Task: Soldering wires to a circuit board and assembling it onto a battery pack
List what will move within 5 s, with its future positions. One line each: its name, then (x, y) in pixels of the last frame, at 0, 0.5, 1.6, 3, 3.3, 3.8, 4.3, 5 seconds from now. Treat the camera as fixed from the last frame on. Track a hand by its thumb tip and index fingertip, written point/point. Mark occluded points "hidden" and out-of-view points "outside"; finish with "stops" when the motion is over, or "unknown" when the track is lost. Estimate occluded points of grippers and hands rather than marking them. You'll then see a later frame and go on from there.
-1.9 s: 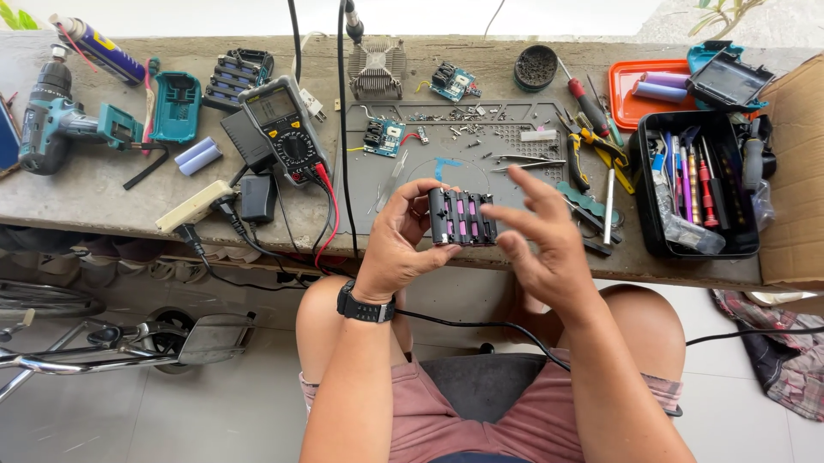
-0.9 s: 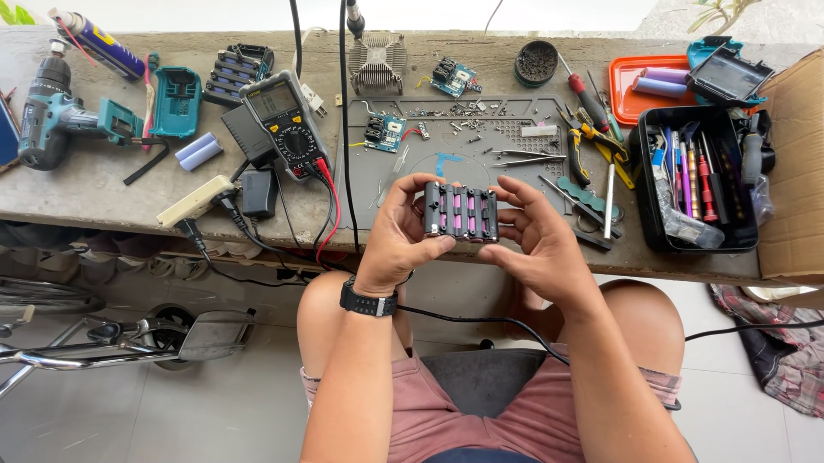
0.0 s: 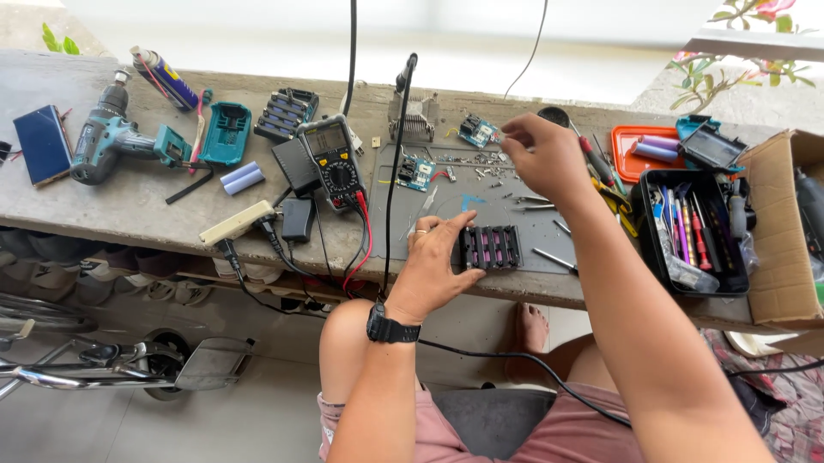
blue circuit board with wires: (478, 131) (475, 127) (478, 223) (495, 229) (487, 227) (515, 229) (499, 249) (501, 248)
left hand: (476, 277)/(474, 216) (497, 268)/(474, 212) (470, 245)/(465, 215) (471, 239)/(472, 226) (493, 250)/(477, 217) (465, 236)/(465, 215) (487, 279)/(485, 224) (487, 272)/(489, 225)
right hand: (505, 145)/(504, 132) (470, 130)/(473, 110) (482, 222)/(489, 203) (506, 236)/(521, 191) (497, 229)/(503, 204) (510, 250)/(512, 210) (501, 267)/(499, 224) (502, 265)/(498, 225)

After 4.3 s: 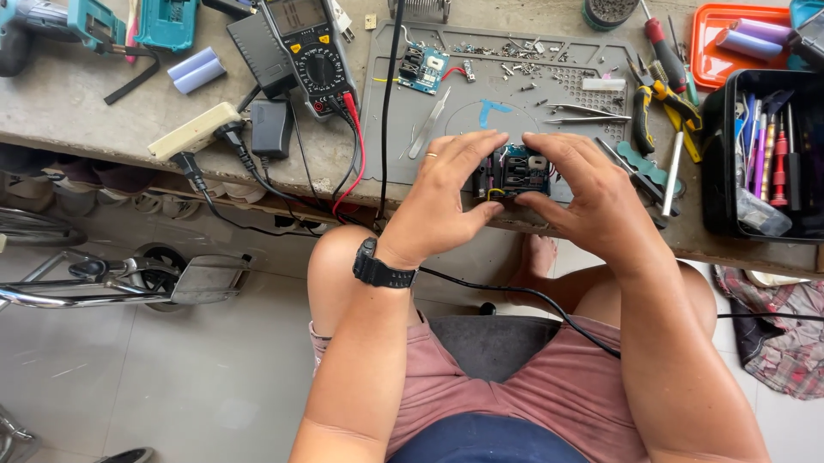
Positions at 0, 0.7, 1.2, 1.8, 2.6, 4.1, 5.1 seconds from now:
black battery pack with purple cells: (496, 172) (501, 172) (501, 172) (504, 168) (509, 170) stops
right hand: (522, 194)/(527, 138) (524, 191)/(526, 139) (532, 197)/(531, 140) (556, 192)/(548, 138) (554, 173)/(547, 140) (578, 180)/(583, 169) (557, 188)/(547, 171)

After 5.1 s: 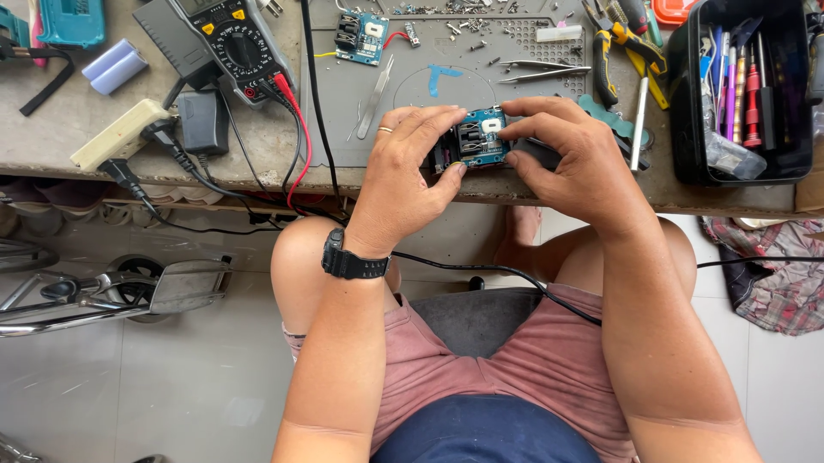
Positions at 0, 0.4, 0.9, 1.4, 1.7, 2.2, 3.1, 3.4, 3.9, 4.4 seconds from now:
left hand: (457, 167)/(465, 114) (458, 167)/(463, 105) (462, 167)/(468, 102) (464, 169)/(468, 102) (462, 169)/(469, 99) (461, 168)/(476, 101) (461, 168)/(476, 105) (464, 168)/(469, 104) stops
right hand: (515, 154)/(502, 136) (516, 155)/(501, 136) (511, 156)/(509, 92) (504, 161)/(506, 90) (502, 159)/(500, 97) (505, 158)/(497, 99) (502, 167)/(498, 110) stops

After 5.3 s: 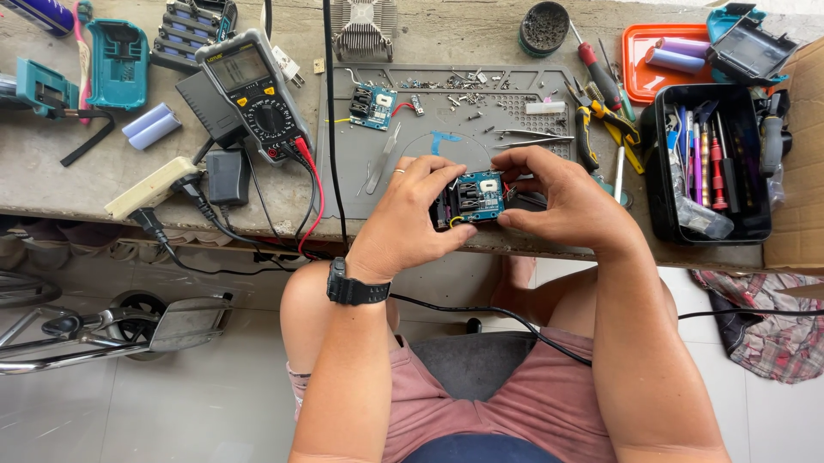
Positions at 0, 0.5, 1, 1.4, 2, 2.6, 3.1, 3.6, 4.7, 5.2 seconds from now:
black battery pack with purple cells: (457, 201) (461, 199) (466, 146) (440, 152) (471, 190) (471, 188) (462, 176) stops
blue circuit board with wires: (480, 195) (482, 196) (489, 160) (456, 172) (475, 213) (474, 210) (467, 198) (470, 187) (456, 190) (462, 192)
left hand: (467, 229)/(466, 169) (465, 229)/(471, 158) (474, 191)/(448, 126) (437, 181)/(431, 140) (460, 212)/(463, 147) (454, 206)/(454, 148) (447, 194)/(446, 142) (449, 181)/(455, 155) (475, 218)/(457, 161) (480, 221)/(464, 162)
right hand: (500, 221)/(496, 164) (498, 225)/(489, 169) (485, 200)/(516, 136) (472, 209)/(501, 161) (504, 190)/(503, 168) (511, 191)/(506, 167) (503, 209)/(504, 173) (506, 197)/(509, 175) (489, 208)/(498, 201) (491, 211)/(503, 204)

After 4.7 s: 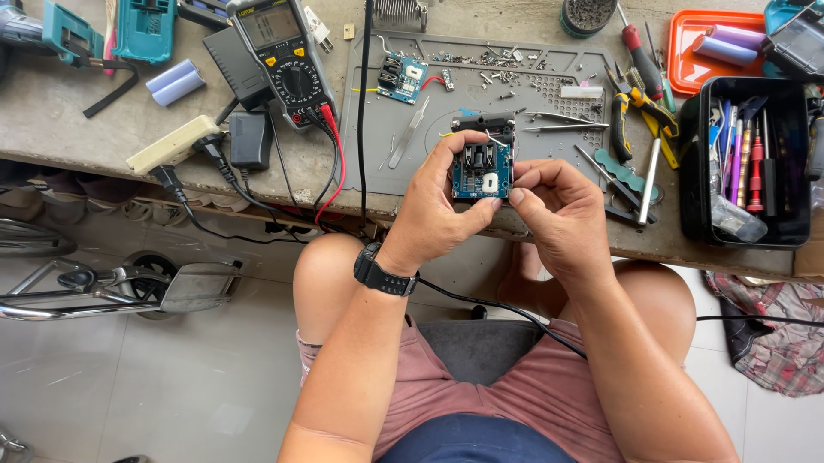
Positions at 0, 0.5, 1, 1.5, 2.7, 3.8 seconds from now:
black battery pack with purple cells: (483, 149) (487, 150) (486, 151) (490, 152) (485, 142) (465, 150)
left hand: (497, 200)/(485, 139) (503, 203)/(491, 140) (503, 200)/(491, 140) (506, 203)/(496, 140) (490, 178)/(468, 116) (495, 190)/(439, 116)

